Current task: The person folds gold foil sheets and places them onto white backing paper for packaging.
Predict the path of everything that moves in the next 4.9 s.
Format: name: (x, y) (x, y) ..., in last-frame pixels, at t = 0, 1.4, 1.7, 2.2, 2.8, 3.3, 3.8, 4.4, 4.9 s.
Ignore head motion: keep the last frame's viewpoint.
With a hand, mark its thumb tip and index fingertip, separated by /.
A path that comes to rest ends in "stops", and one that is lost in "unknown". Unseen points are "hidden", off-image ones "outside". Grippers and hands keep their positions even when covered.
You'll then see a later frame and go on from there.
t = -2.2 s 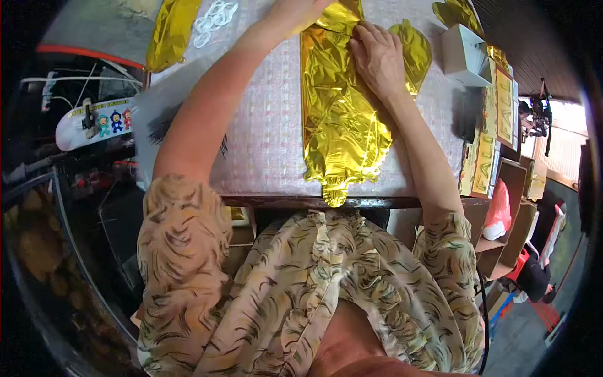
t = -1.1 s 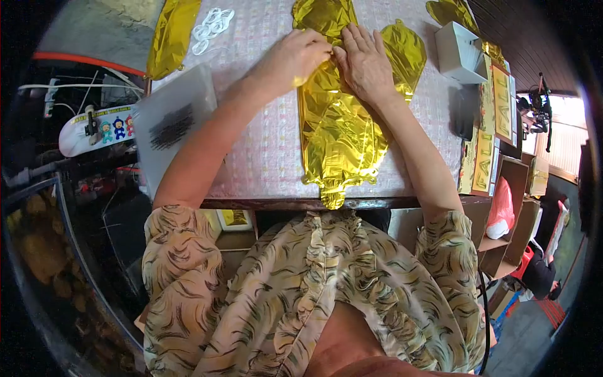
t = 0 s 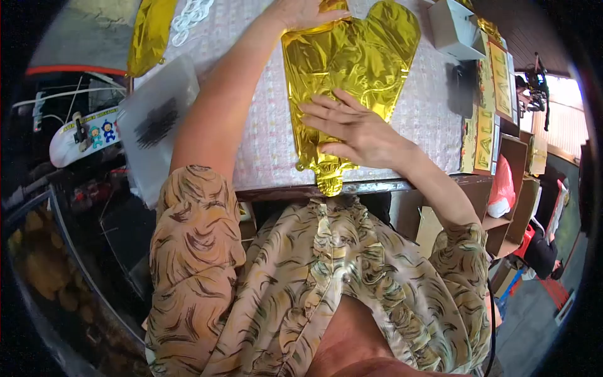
gold foil letter balloon: (337, 83) (341, 79) (335, 80) (326, 79) (326, 87) (328, 87) (330, 83) stops
left hand: (346, 14)/outside (349, 11)/outside (343, 17)/outside (336, 5)/outside (334, 3)/outside (338, 7)/outside (333, 8)/outside (332, 11)/outside (336, 13)/(338, 8)
right hand: (322, 152)/(304, 116) (402, 32)/(406, 32) (407, 27)/(407, 9) (329, 45)/(337, 18) (368, 119)/(379, 120) (346, 93)/(369, 62) (328, 21)/(372, 1) (336, 11)/(350, 15) (390, 30)/(392, 14)

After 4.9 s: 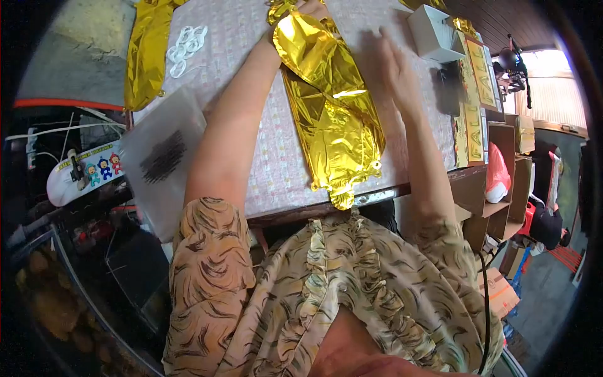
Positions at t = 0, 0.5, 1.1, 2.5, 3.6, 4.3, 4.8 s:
gold foil letter balloon: (331, 102) (322, 101) (319, 99) (326, 104) (322, 99) stops
left hand: (325, 35)/(327, 29) (329, 38)/(327, 38) (322, 14)/(324, 10) (344, 41)/(333, 33) (337, 34)/(328, 29) (339, 35)/(321, 1) (333, 23)/(325, 7)
right hand: (379, 47)/(378, 31) (322, 85)/(346, 54) (314, 88)/(341, 55) (305, 130)/(291, 93) (304, 97)/(328, 56) unknown

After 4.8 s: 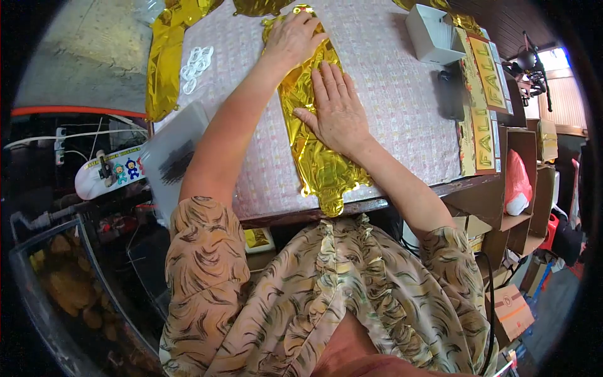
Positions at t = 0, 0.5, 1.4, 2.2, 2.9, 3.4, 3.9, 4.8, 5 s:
gold foil letter balloon: (317, 106) (316, 107) (313, 105) (315, 106) (315, 105) (317, 108) (316, 111) (316, 119) (318, 120)
left hand: (325, 35)/(318, 19) (325, 36)/(314, 16) (272, 44)/(263, 46) (277, 38)/(276, 40) (286, 29)/(285, 29) (286, 38)/(290, 31) (312, 39)/(315, 30) (320, 59)/(322, 52) (321, 59)/(322, 51)

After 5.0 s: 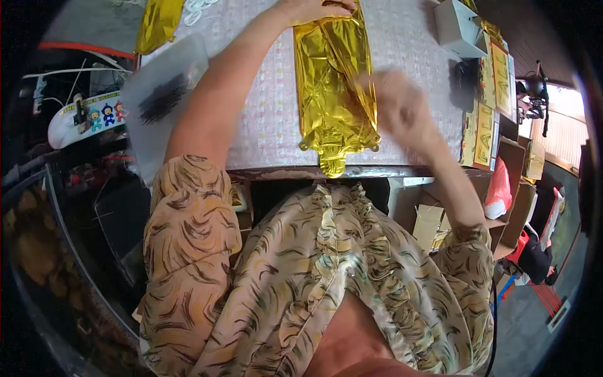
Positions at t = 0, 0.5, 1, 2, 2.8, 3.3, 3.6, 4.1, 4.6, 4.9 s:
gold foil letter balloon: (334, 72) (334, 70) (337, 65) (336, 65) (335, 68) (337, 69) (328, 63) (327, 17) (322, 15) (318, 18)
left hand: (348, 15)/(350, 9) (348, 11)/(354, 6) (286, 67)/(312, 51) (304, 72)/(336, 52) (303, 72)/(333, 50) (306, 70)/(343, 51) (314, 73)/(333, 43) (313, 21)/(315, 30) (298, 37)/(288, 36) (296, 43)/(286, 43)
right hand: (374, 102)/(351, 83) (364, 55)/(338, 40) (365, 55)/(339, 39) (364, 48)/(342, 30) (378, 48)/(357, 41) (375, 51)/(357, 45) (377, 48)/(361, 36) (359, 49)/(357, 42) (359, 42)/(364, 38) (354, 43)/(358, 34)

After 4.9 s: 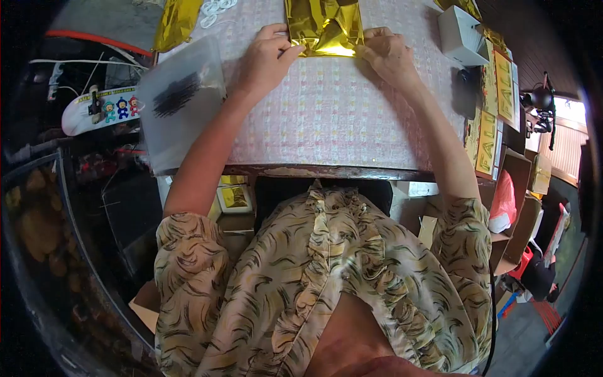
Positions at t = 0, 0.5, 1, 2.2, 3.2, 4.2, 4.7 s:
left hand: (302, 48)/(294, 48) (302, 50)/(289, 52) (301, 54)/(290, 55) (303, 59)/(289, 59) (306, 39)/(301, 7) (305, 32)/(302, 8) outside
right hand: (358, 50)/(363, 41) (357, 49)/(365, 42) (359, 52)/(364, 49) (351, 10)/(352, 15) (323, 25)/(345, 3) stops

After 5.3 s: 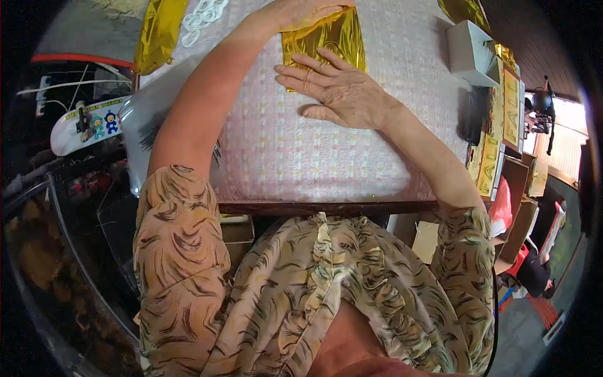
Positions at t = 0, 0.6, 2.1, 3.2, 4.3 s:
gold foil letter balloon: (324, 47) (320, 47) (324, 25) (344, 102) (347, 101)
left hand: (340, 10)/(352, 2) (339, 10)/outside (321, 77)/(301, 17) (353, 72)/(372, 53) (354, 72)/(376, 62)
right hand: (304, 120)/(280, 79) (330, 40)/(348, 11) outside (379, 129)/(376, 112) (393, 120)/(382, 99)

